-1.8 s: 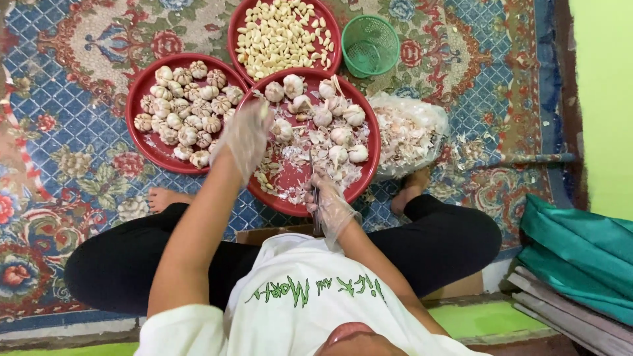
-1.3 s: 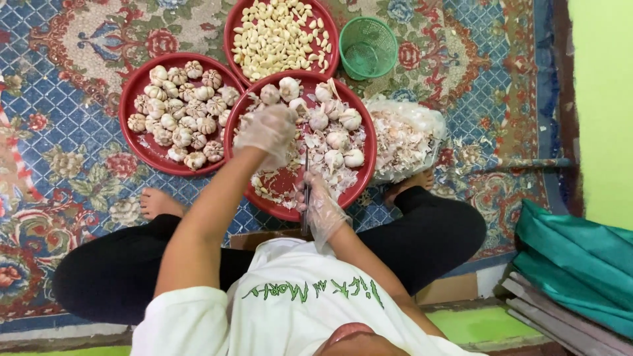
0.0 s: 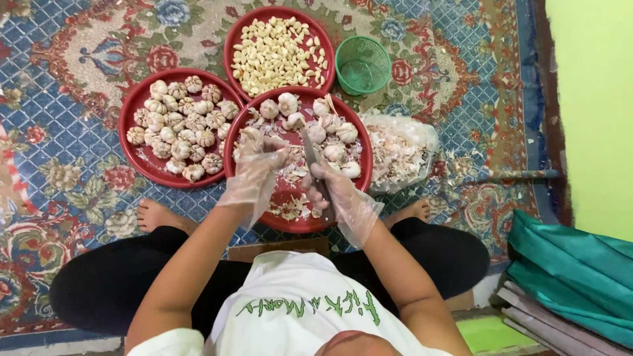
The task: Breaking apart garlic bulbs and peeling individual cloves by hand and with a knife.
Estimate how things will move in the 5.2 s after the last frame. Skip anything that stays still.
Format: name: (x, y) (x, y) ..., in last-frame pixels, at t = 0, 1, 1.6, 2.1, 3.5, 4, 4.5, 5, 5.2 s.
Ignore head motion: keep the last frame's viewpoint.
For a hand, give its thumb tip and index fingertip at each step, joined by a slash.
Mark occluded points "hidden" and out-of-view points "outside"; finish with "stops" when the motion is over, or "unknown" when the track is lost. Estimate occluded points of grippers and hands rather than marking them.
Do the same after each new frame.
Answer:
dark-handled kitchen knife: (316, 172) (304, 168) (304, 162) (302, 164) (304, 170) (308, 166) (299, 174) (293, 165) (292, 167)
left hand: (294, 156)/(289, 148) (290, 164)/(295, 155) (303, 174)/(302, 163) (297, 162)/(296, 160) (299, 163)/(298, 149) (268, 144)/(274, 137) (280, 153)/(276, 137) (285, 158)/(286, 149) (285, 155)/(286, 147)
right hand: (316, 166)/(311, 163) (299, 164)/(292, 153) (309, 161)/(305, 166) (308, 162)/(301, 160) (308, 169)/(305, 156) (311, 167)/(310, 154) (299, 174)/(294, 152) (295, 174)/(289, 147) (294, 174)/(289, 147)

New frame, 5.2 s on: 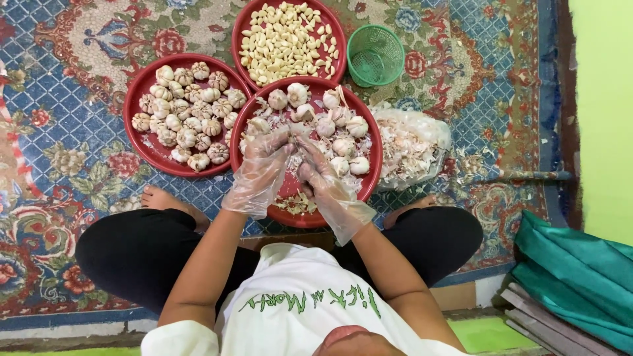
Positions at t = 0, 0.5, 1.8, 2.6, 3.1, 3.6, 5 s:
dark-handled kitchen knife: (300, 156) (304, 166) (310, 155) (300, 158) (298, 157) (306, 162) (331, 183)
left hand: (293, 144)/(294, 136) (300, 148)/(296, 131) (299, 139)/(295, 127) (291, 141)/(283, 125) (295, 137)/(279, 136) (300, 139)/(290, 134) (270, 66)/(260, 46)
right hand: (301, 164)/(297, 136) (303, 163)/(298, 140) (312, 152)/(309, 129) (301, 164)/(301, 138) (294, 166)/(295, 137) (303, 158)/(303, 133) (334, 173)/(328, 164)

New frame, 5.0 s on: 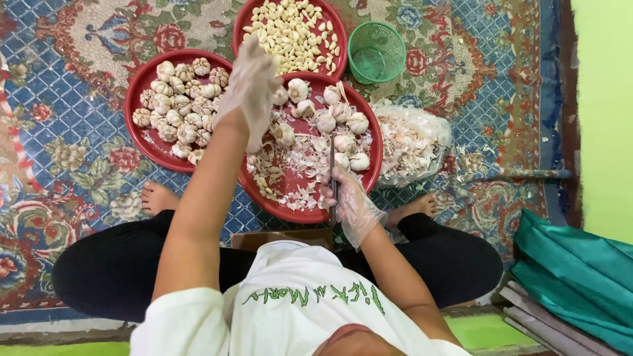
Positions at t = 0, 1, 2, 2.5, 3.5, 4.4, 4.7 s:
dark-handled kitchen knife: (332, 179) (346, 185) (319, 156) (310, 150) (324, 157) (324, 152) (321, 151)
garlic clove: hidden hidden (304, 138) (299, 141) (312, 154) (296, 142) (290, 136)
left hand: (272, 60)/(262, 40) (302, 125)/(301, 126) (301, 142)/(312, 136) (302, 156)/(310, 148) (308, 160)/(318, 153) (302, 152)/(310, 142) (297, 141)/(298, 124)
right hand: (336, 169)/(329, 160) (344, 175)/(339, 180) (321, 156)/(314, 136) (310, 161)/(306, 135) (328, 155)/(320, 156) (329, 148)/(327, 149) (325, 147)/(324, 148)

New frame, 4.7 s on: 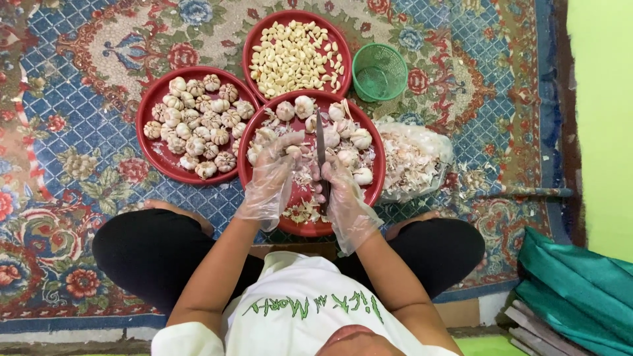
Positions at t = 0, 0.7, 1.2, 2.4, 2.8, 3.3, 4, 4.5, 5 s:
dark-handled kitchen knife: (322, 165) (313, 166) (309, 166) (327, 156) (317, 164) (312, 164) (317, 160) (313, 165) (319, 167)
left hand: (300, 155)/(301, 138) (296, 156)/(299, 135) (309, 166)/(306, 155) (287, 144)/(293, 128) (295, 146)/(294, 136) (306, 153)/(304, 141) (300, 149)/(301, 141) (307, 156)/(303, 143) (301, 147)/(304, 136)
right hand: (326, 161)/(326, 162) (314, 171)/(310, 154) (312, 170)/(306, 154) (327, 154)/(323, 140) (315, 164)/(310, 145) (316, 165)/(310, 143) (321, 160)/(317, 146) (311, 167)/(310, 148) (318, 165)/(317, 142)

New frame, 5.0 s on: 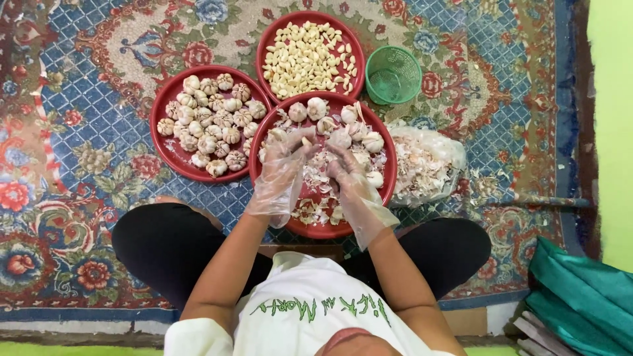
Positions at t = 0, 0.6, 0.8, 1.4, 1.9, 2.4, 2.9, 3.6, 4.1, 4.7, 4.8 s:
dark-handled kitchen knife: (330, 166) (325, 165) (325, 167) (326, 154) (332, 154) (327, 166) (318, 160) (315, 163) (318, 164) (326, 161) (327, 160)
left hand: (313, 145)/(317, 135) (320, 152)/(320, 145) (323, 154)/(322, 145) (319, 153)/(327, 141) (305, 147)/(308, 134) (298, 144)/(303, 128) (311, 156)/(317, 138) (312, 156)/(314, 139) (308, 153)/(312, 145) (316, 152)/(311, 145) (316, 153)/(312, 146)
right hand: (329, 164)/(329, 141) (324, 168)/(321, 147) (325, 167)/(323, 147) (330, 158)/(326, 142) (335, 156)/(335, 141) (324, 165)/(328, 141) (316, 170)/(320, 141) (315, 166)/(315, 144) (313, 170)/(318, 142) (333, 159)/(326, 150) (333, 158)/(328, 149)

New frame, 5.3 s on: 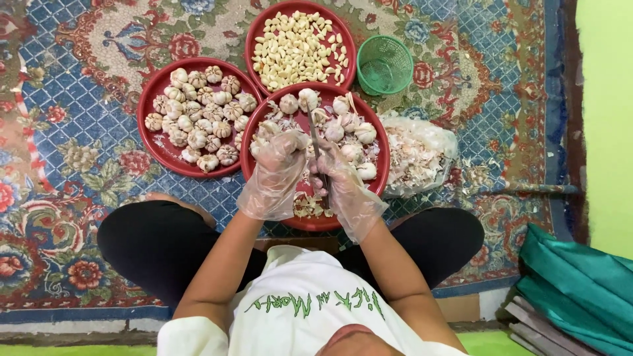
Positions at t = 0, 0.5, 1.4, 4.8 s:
dark-handled kitchen knife: (318, 154) (318, 154) (319, 158) (335, 133)
left hand: (305, 149)/(304, 147) (309, 152)/(301, 146) (309, 144)/(300, 142) (316, 132)/(313, 127)
right hand: (318, 156)/(318, 140) (323, 153)/(319, 145) (313, 157)/(313, 136) (320, 142)/(324, 122)

